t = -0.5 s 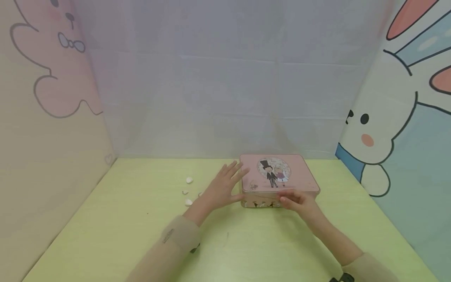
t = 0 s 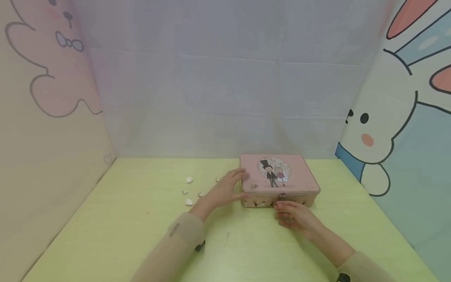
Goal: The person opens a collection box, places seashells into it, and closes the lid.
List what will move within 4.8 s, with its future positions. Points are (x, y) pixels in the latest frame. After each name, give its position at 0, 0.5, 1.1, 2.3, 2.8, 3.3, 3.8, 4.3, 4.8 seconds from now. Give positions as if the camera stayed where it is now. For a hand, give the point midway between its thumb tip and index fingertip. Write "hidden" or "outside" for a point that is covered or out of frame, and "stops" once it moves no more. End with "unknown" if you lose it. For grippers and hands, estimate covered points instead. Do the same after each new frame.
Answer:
right hand: (274, 205) (279, 203) (279, 201) (288, 206) (310, 203) (310, 192) (308, 187) stops

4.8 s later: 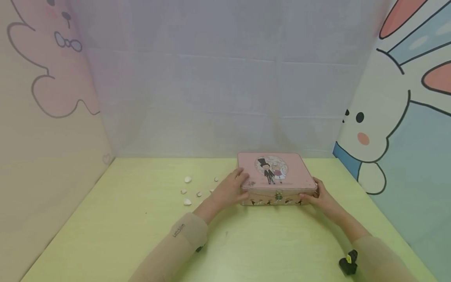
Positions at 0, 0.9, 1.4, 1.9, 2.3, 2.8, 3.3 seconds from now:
left hand: (248, 184) (251, 185) (251, 185) (251, 178) (251, 175) (249, 169) (248, 166)
right hand: (305, 184) (304, 183) (304, 184) (303, 182) (304, 179) (307, 170) (309, 166)

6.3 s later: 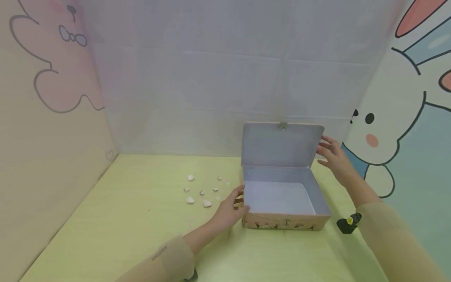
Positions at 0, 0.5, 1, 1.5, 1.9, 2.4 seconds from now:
right hand: (319, 140) (314, 142) (313, 147) (311, 154) stops

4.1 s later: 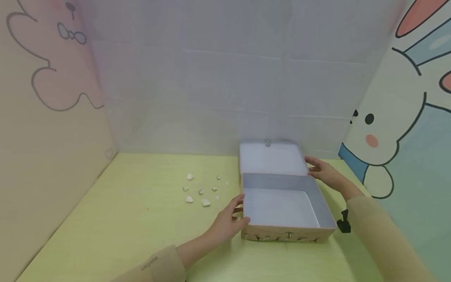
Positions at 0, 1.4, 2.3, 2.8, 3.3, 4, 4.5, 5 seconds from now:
white seashell: (206, 203) (206, 203) (206, 203) (206, 203) (206, 203) (207, 202) (206, 201) (207, 194)
left hand: (246, 205) (247, 206) (246, 206) (234, 208) (214, 202) (207, 203) (204, 204) (206, 196)
right hand: (304, 165) (312, 172) (309, 179) unknown

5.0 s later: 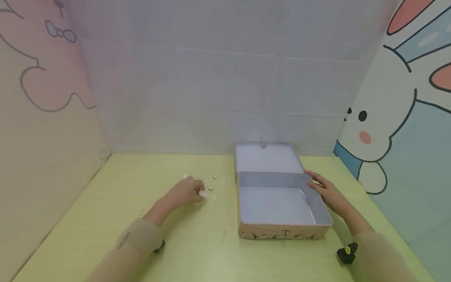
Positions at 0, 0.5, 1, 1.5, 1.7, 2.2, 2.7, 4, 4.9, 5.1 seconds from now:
white seashell: (203, 193) (209, 186) (217, 184) (231, 181) (237, 184) (250, 189) (256, 195) (243, 201) stops
left hand: (202, 196) (209, 187) (216, 184) (230, 183) (236, 185) (249, 192) (256, 196) (229, 190) (195, 192) (190, 193)

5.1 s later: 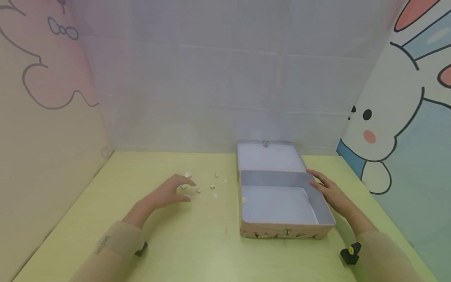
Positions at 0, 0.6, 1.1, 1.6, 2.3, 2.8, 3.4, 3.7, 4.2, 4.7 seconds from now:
white seashell: hidden (188, 197) (187, 197) (189, 192) (203, 184) (215, 179) (236, 180) (245, 184) (256, 192) hidden
left hand: (191, 192) (187, 197) (186, 200) (189, 195) (203, 186) (215, 181) (236, 181) (245, 185) (256, 192) (255, 191)

